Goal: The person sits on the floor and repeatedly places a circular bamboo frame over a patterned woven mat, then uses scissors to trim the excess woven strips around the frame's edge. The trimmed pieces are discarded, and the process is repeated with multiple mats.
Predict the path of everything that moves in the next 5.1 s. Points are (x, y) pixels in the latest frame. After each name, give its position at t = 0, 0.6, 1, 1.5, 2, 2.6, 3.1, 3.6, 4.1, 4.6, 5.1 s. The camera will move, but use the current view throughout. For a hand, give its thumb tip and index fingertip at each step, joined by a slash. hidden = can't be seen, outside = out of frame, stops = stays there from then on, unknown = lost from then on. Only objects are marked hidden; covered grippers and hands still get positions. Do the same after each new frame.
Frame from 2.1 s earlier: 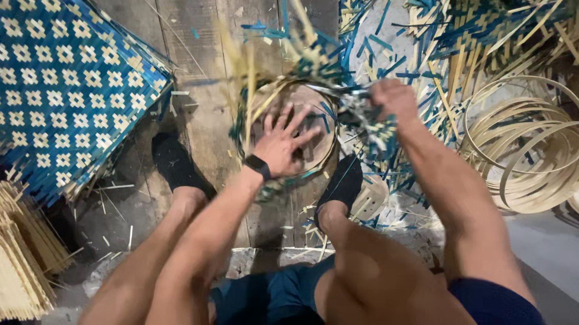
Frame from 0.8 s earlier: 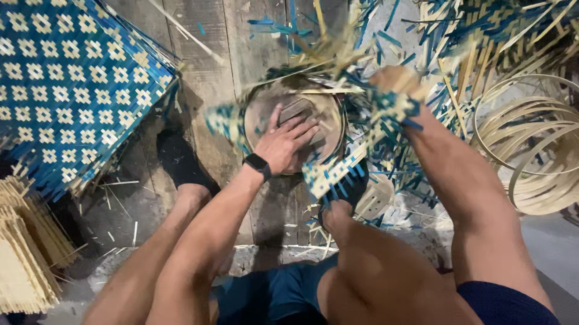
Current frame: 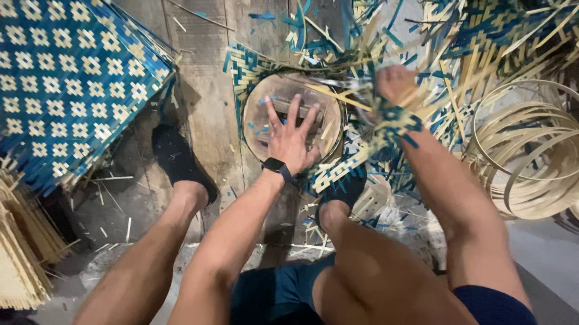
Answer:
metal scissors: (360, 95) (346, 88) (348, 89) (346, 93) (343, 96) (396, 80) (438, 96) stops
round wooden mold with two handles: (292, 123) (291, 126) (291, 127) (289, 130) (289, 133) (289, 138) (289, 136) (304, 143) (298, 141) (291, 140) (290, 108)
round blue and cream woven tray: (292, 125) (291, 128) (291, 129) (289, 131) (289, 134) (289, 139) (289, 137) (306, 143) (300, 142) (291, 142) (289, 111)
left hand: (315, 149)/(316, 106) (303, 156)/(319, 117) (318, 140)/(295, 99) (310, 157)/(312, 110) (298, 167)/(317, 132) (309, 166)/(306, 140) (260, 114)/(247, 99) (318, 88)/(300, 91) (312, 85)/(301, 79) (249, 127)/(243, 127) (279, 158)/(277, 161)
right hand: (364, 98)/(381, 77) (367, 91)/(372, 84) (366, 95)/(371, 89) (373, 96)/(374, 87) (372, 105)/(376, 93) (393, 84)/(401, 81) (385, 144)/(382, 129) (356, 124)/(360, 117) (341, 134)/(345, 134) (336, 146)/(340, 141) (332, 137)/(338, 140)

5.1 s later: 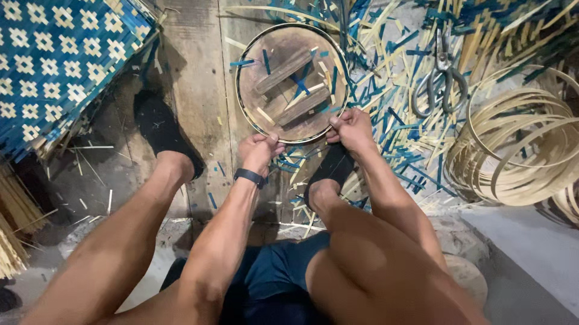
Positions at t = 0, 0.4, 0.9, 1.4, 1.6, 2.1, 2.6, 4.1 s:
round wooden mold with two handles: (291, 84) (292, 99) (336, 102) (379, 96) (327, 101) (282, 69) (282, 69) hidden
round blue and cream woven tray: (291, 85) hidden (237, 100) outside stops
blue flower-patterned woven mat: (59, 59) (59, 59) (59, 59) (59, 59) (59, 59) (38, 31) outside (295, 46)
left hand: (276, 136)/(274, 139) (261, 119)/(255, 118) (220, 108)/(229, 114) (228, 56)/(241, 58) (273, 92)/(280, 97) (147, 81)/(103, 43) (118, 68)/(106, 40) (288, 126)/(304, 66)
right hand: (332, 118)/(338, 121) (308, 137)/(332, 81) (338, 131)/(367, 74) (403, 136)/(406, 78) (366, 108)/(348, 86) (332, 110)/(325, 111) (356, 95)/(338, 96) (507, 158)/(531, 151)

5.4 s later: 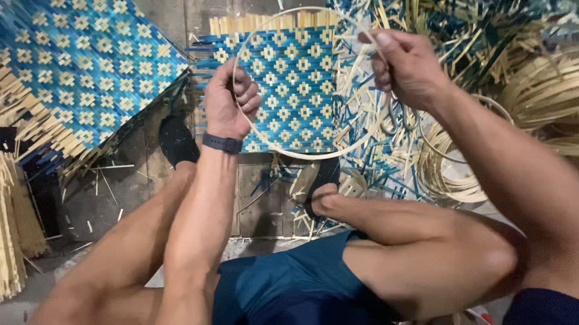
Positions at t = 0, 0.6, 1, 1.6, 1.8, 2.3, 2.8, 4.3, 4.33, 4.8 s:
blue flower-patterned woven mat: (276, 88) (276, 88) (276, 88) (276, 88) (276, 88) (276, 88) (276, 88) (276, 88) (276, 88) (266, 78)
thin bamboo hoop: (310, 83) (306, 88) (316, 154) (316, 165) (285, 89) (272, 102) (271, 103) (275, 94) stops
left hand: (230, 61)/(236, 77) (250, 74)/(264, 73) (263, 65)/(276, 107) (251, 70)/(261, 111) (220, 66)/(231, 83) (200, 53)/(197, 76) (204, 74)/(210, 89) (224, 99)/(216, 94) (224, 98)/(215, 93) (261, 55)/(261, 49)
right hand: (379, 37)/(360, 44) (341, 47)/(355, 17) (281, 107)/(279, 96) (272, 109)/(273, 94) (326, 53)/(325, 48) (334, 59)/(326, 83) (315, 79)/(311, 63) (320, 95)/(321, 92) (321, 94)/(321, 92) (250, 145)/(247, 114)

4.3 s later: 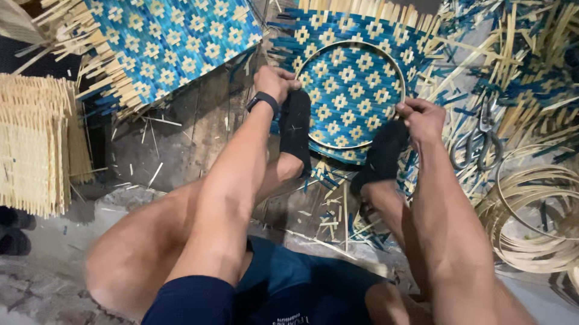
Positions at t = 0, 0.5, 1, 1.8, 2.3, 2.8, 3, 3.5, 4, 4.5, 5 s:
metal scissors: (482, 134) (482, 134) (482, 134) (482, 134) (482, 134) (482, 134) (482, 134) (482, 134) (450, 152) (406, 193) (399, 148)
round wooden mold with two handles: hidden hidden hidden hidden hidden hidden hidden (346, 113) (339, 108) (342, 101) (343, 108)
blue flower-patterned woven mat: (353, 88) (351, 79) (350, 73) (347, 101) (347, 102) (344, 101) (373, 59) (364, 106) (354, 96) (355, 90) (354, 98)
thin bamboo hoop: (349, 95) (348, 99) (343, 95) (338, 111) (342, 113) (332, 102) (348, 55) (344, 114) (339, 109) (341, 102) (342, 110)
left hand: (296, 87)/(289, 79) (350, 52)/(353, 45) (349, 50)/(346, 51) (350, 53)/(331, 53) (309, 68)/(300, 80) (322, 70)/(290, 65) (341, 65)/(317, 45) (308, 126)/(312, 114) (354, 124)/(330, 85) (363, 109)/(324, 75) (364, 117)/(323, 86)
right hand: (399, 109)/(399, 105) (308, 143)/(316, 111) (360, 57)/(361, 48) (384, 66)/(390, 71) (315, 58)/(332, 66) (416, 68)/(421, 68) (477, 121)/(484, 121) (435, 164)/(444, 160) (429, 169)/(438, 171) (388, 198)/(398, 192) (389, 158)/(402, 160)

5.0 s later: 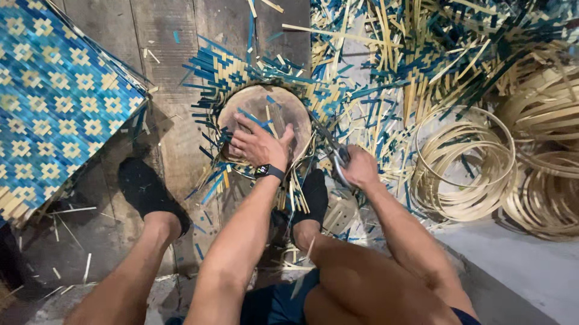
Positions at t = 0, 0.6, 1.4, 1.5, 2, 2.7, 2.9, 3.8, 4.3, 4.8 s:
metal scissors: (333, 152) (327, 123) (317, 111) (324, 113) (327, 125) (325, 109) (308, 108) (314, 112) (300, 102) (297, 104)
round wooden mold with two handles: (265, 128) (269, 131) (272, 134) (271, 134) (272, 133) (272, 136) (272, 138) (257, 137) (260, 139) (262, 138)
blue flower-patterned woven mat: (265, 124) (269, 126) (272, 130) (271, 130) (272, 131) (272, 134) (272, 137) (257, 136) (260, 139) (262, 137)
thin bamboo hoop: (265, 130) (269, 132) (272, 134) (271, 135) (272, 135) (272, 137) (272, 139) (257, 138) (260, 140) (262, 139)
left hand: (291, 128)/(235, 114) (294, 137)/(241, 109) (289, 151)/(254, 104) (288, 154)/(258, 104) (290, 154)/(260, 104) (284, 161)/(267, 107) (283, 162)/(267, 107) (287, 158)/(259, 123) (273, 170)/(269, 128) (257, 185)/(278, 140)
right hand: (331, 157)/(345, 154) (337, 136)/(348, 130) (333, 122)/(344, 119) (338, 120)/(348, 119) (333, 141)/(351, 131) (338, 116)/(349, 107) (329, 117)/(341, 106) (330, 118)/(337, 108) (326, 114)/(333, 100) (329, 112)/(332, 104)

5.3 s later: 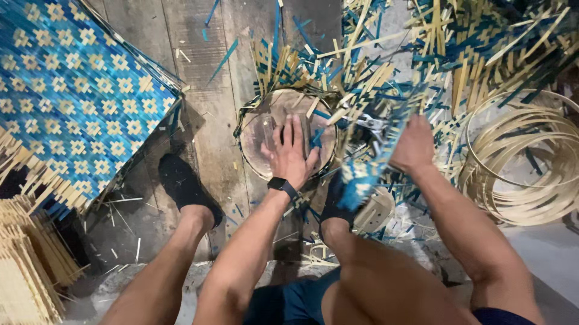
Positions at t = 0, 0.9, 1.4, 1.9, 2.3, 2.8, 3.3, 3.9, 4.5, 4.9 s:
metal scissors: (366, 122) (363, 118) (350, 115) (350, 106) (348, 107) (496, 66) (425, 93) (411, 97) stops
round wooden mold with two handles: (288, 135) (296, 141) (297, 147) (293, 140) (296, 142) (298, 146) (299, 148) (301, 149) (301, 142) (297, 136)
blue flower-patterned woven mat: (288, 134) (296, 141) (297, 147) (293, 140) (296, 142) (298, 146) (299, 148) (301, 149) (301, 142) (297, 136)
thin bamboo hoop: (288, 135) (296, 142) (297, 147) (293, 140) (296, 142) (298, 146) (299, 148) (301, 149) (301, 142) (297, 136)
left hand: (316, 151)/(294, 117) (303, 168)/(303, 125) (302, 174)/(311, 137) (310, 164)/(285, 115) (314, 173)/(300, 119) (311, 178)/(304, 124) (304, 148)/(273, 108) (318, 101)/(309, 99) (257, 134)/(253, 130) (260, 147)/(259, 146)
right hand: (381, 139)/(391, 126) (368, 112)/(375, 103) (362, 115)/(372, 105) (357, 116)/(372, 114) (358, 122)/(368, 113) (470, 64)/(477, 80) (416, 104)/(423, 104) (340, 138)/(346, 138) (344, 150)/(349, 147) (343, 145)/(345, 145)

